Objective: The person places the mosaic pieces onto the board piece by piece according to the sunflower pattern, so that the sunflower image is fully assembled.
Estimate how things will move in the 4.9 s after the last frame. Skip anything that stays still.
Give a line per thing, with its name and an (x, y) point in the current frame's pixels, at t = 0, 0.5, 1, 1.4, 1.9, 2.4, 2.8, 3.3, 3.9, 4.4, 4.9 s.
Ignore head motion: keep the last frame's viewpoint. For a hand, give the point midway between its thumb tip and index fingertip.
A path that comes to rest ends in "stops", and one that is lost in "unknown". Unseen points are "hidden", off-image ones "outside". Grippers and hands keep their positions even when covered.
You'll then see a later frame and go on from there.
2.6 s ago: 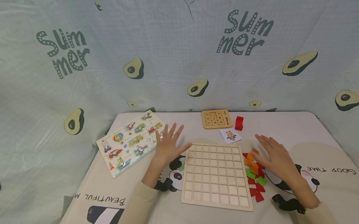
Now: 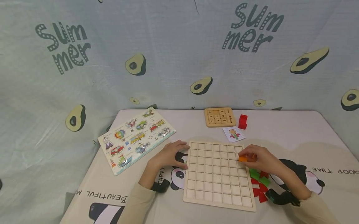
orange square tile: (243, 159) (232, 159) (224, 158) (219, 156) stops
right hand: (239, 160) (227, 160) (219, 159) (215, 157) (213, 155) (216, 154) (225, 152) (237, 152) (244, 154) stops

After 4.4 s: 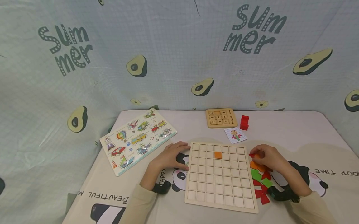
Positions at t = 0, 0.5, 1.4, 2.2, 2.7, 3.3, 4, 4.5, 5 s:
red triangle tile: (252, 156) (251, 155) (255, 154) (246, 154) (234, 155) (227, 156) stops
right hand: (250, 157) (247, 157) (250, 157) (241, 156) (229, 158) (221, 157) (222, 157) (222, 157) (227, 155)

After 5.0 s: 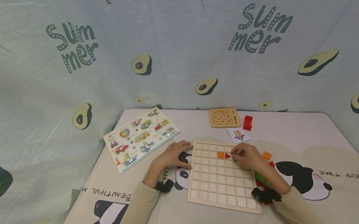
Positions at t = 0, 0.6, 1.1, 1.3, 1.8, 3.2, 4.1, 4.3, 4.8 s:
red triangle tile: (271, 164) (271, 164) (271, 164) (271, 164) (270, 165) (269, 163) (252, 160) (245, 159) (232, 159)
right hand: (230, 155) (246, 156) (261, 158) (265, 161) (270, 164) (266, 165) (247, 162) (242, 161) (229, 160)

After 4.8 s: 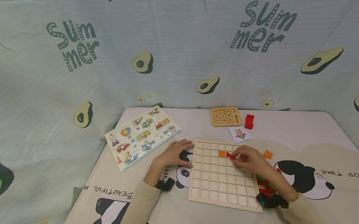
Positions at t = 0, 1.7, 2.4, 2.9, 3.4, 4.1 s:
red triangle tile: (233, 158) (215, 154) stops
right hand: (230, 160) (213, 155) (212, 155) (213, 155) (212, 155) (218, 157)

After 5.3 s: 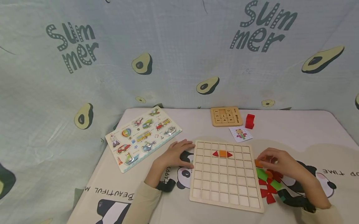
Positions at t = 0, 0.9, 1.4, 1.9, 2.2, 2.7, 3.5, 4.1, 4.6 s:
orange round tile: (269, 174) (269, 174) (268, 170) (268, 168) (265, 165) (253, 166) (234, 162) (224, 162) (223, 161)
right hand: (256, 163) (264, 174) (263, 173) (262, 169) (260, 167) (247, 168) (228, 163) (221, 164) (221, 162)

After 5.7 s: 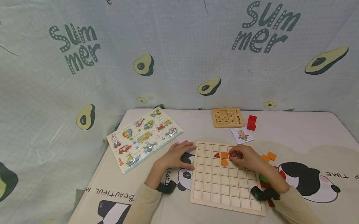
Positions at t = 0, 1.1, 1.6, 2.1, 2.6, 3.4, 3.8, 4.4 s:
orange square tile: hidden hidden (261, 165) (261, 165) (259, 162) (242, 167) (235, 165) (233, 165)
right hand: (227, 157) (245, 159) (255, 165) (257, 167) (255, 163) (237, 168) (231, 166) (229, 166)

